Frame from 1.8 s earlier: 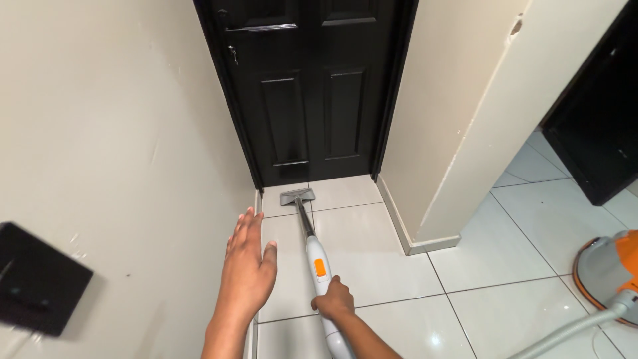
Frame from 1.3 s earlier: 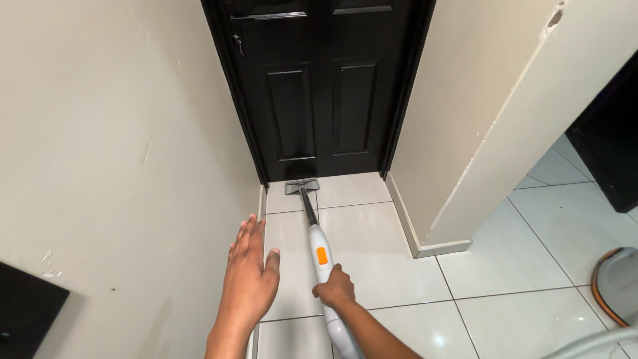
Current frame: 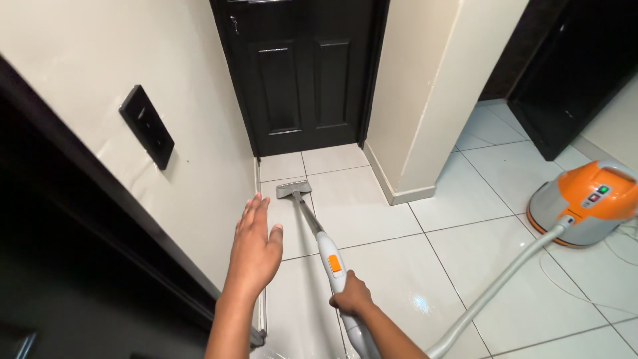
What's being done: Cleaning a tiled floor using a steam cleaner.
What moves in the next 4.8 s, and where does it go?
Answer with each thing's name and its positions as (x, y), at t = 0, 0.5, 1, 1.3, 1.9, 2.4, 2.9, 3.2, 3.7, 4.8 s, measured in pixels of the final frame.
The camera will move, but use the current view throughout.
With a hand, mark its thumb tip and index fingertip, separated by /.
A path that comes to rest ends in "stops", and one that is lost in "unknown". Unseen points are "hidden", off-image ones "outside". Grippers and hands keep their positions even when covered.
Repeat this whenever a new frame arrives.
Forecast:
steam cleaner wand with grey floor head: (323, 239) (345, 288) (379, 348) outside (362, 307) (319, 244) (291, 198) (284, 183) (280, 174) (269, 178)
left hand: (275, 228)/(264, 198) (299, 269)/(284, 235) (338, 343)/(319, 295) outside/(322, 314) (295, 305)/(285, 265) (270, 217)/(263, 190) (263, 191)/(258, 168) (258, 178)/(254, 158) (267, 168)/(263, 148) (250, 193)/(247, 169)
right hand: (334, 303)/(348, 281) outside/(379, 340) outside outside outside/(406, 358) (339, 311)/(350, 286) (297, 251)/(308, 236) (290, 231)/(301, 217) (276, 214)/(290, 210) (256, 216)/(274, 212)

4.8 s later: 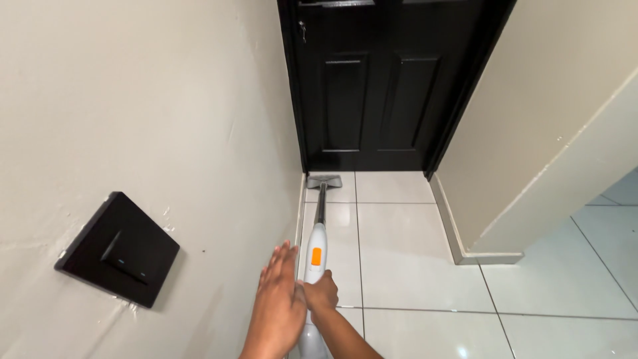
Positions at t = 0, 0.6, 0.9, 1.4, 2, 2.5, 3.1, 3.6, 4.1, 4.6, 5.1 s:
steam cleaner wand with grey floor head: (319, 231) (324, 252) (332, 227) (334, 230) (336, 273) (348, 352) outside outside outside outside outside
left hand: (290, 290)/(292, 248) (297, 289)/(297, 250) (299, 285)/(299, 248) (291, 288)/(288, 251) (271, 335)/(269, 293) outside/(269, 337) outside outside outside outside (600, 325)/(548, 276)
right hand: (297, 283)/(320, 278) (311, 318)/(327, 306) (321, 291)/(335, 277) (328, 296)/(341, 282) (329, 357)/(343, 333) outside outside outside outside outside outside

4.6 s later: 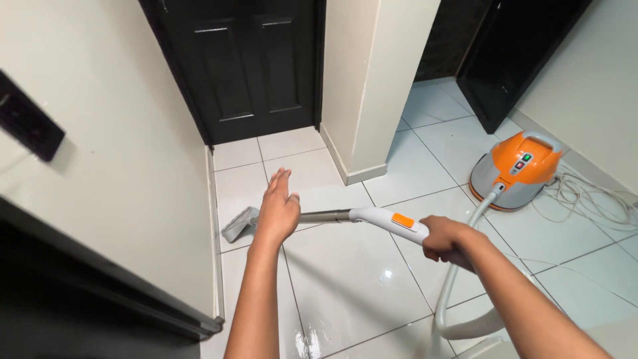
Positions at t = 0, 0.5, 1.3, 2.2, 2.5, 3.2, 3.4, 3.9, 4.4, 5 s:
steam cleaner wand with grey floor head: (357, 214) (356, 171) (331, 106) (323, 82) (319, 81) (298, 138) (288, 167) (267, 252) (257, 313) (249, 330)
left hand: (293, 196)/(287, 171) (325, 136)/(306, 123) (329, 119)/(316, 109) (312, 104)/(312, 95) (310, 105)/(308, 97) (294, 168)/(282, 160) (285, 195)/(272, 189) (269, 279)/(247, 279) (264, 339)/(241, 342) outside
right hand: (433, 255)/(420, 243) (420, 195)/(408, 185) (384, 105)/(371, 102) (374, 64)/(359, 64) (372, 58)/(354, 58) (344, 93)/(326, 99) (330, 114)/(311, 123) (300, 173)/(279, 189) (280, 226)/(256, 241) (265, 275)/(238, 280)

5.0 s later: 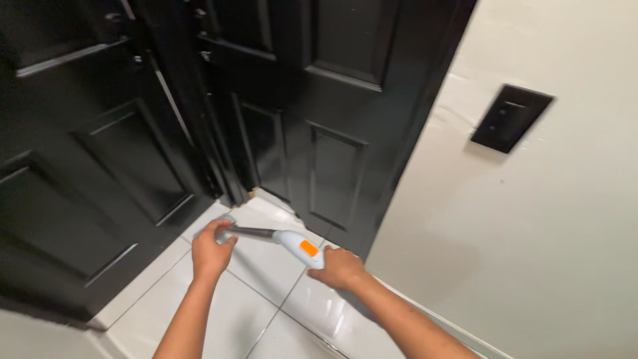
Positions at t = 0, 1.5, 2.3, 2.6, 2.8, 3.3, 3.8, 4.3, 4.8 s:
steam cleaner wand with grey floor head: (279, 236) (323, 234) (412, 276) (435, 290) (463, 301) (473, 327) (403, 282) (380, 241) (375, 232)
left hand: (235, 236)/(227, 223) (202, 244)/(193, 229) (262, 239)/(258, 225) (287, 233)/(292, 219) (300, 226)/(302, 210) (298, 208)/(298, 194) (292, 211)/(292, 197) (281, 212)/(281, 199) (282, 205)/(283, 193)
right hand: (307, 276)/(326, 261) (358, 268)/(374, 250) (467, 322)/(478, 302) (498, 339)/(510, 320) (532, 350)/(545, 332) outside (444, 327)/(463, 322) (410, 273)/(430, 272) (402, 261)/(420, 261)

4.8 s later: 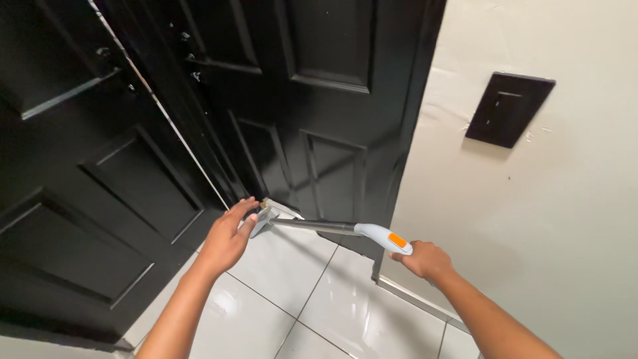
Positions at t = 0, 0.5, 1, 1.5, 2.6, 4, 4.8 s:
steam cleaner wand with grey floor head: (360, 228) (377, 231) (407, 247) (431, 279) (482, 310) (506, 309) (349, 258)
left hand: (255, 216)/(256, 203) (268, 219)/(269, 204) (295, 225)/(296, 210) (307, 238)/(309, 222) (332, 242)/(335, 223) (377, 234)/(378, 218) (305, 228)/(306, 214)
right hand: (389, 256)/(409, 253) (412, 259)/(430, 255) (450, 279)/(467, 275) (482, 322)/(500, 317) outside outside/(612, 354) (407, 308)/(405, 293)

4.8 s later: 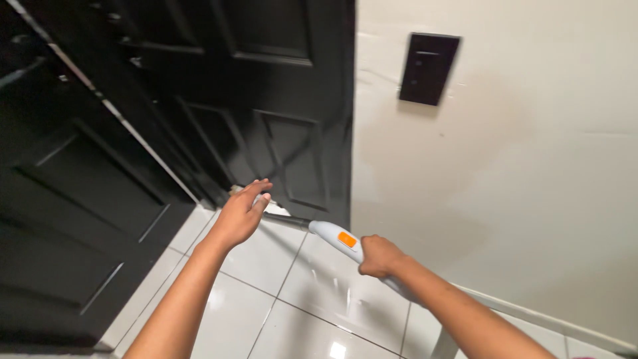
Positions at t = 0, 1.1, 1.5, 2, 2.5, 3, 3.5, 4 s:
steam cleaner wand with grey floor head: (316, 227) (382, 240) (415, 254) (443, 266) (473, 281) (456, 271) (383, 265) (353, 266)
left hand: (267, 196)/(269, 184) (270, 204)/(272, 193) (284, 203)/(285, 192) (295, 200)/(298, 187) (300, 198)/(303, 187) (334, 206)/(337, 194) (354, 257)/(371, 238) (328, 269)/(349, 249)
right hand: (367, 269)/(367, 256) (449, 285)/(441, 261) (495, 304)/(486, 284) (537, 324)/(521, 297) (589, 348)/(558, 320) (565, 337)/(537, 299) (453, 328)/(447, 308) (405, 323)/(404, 303)

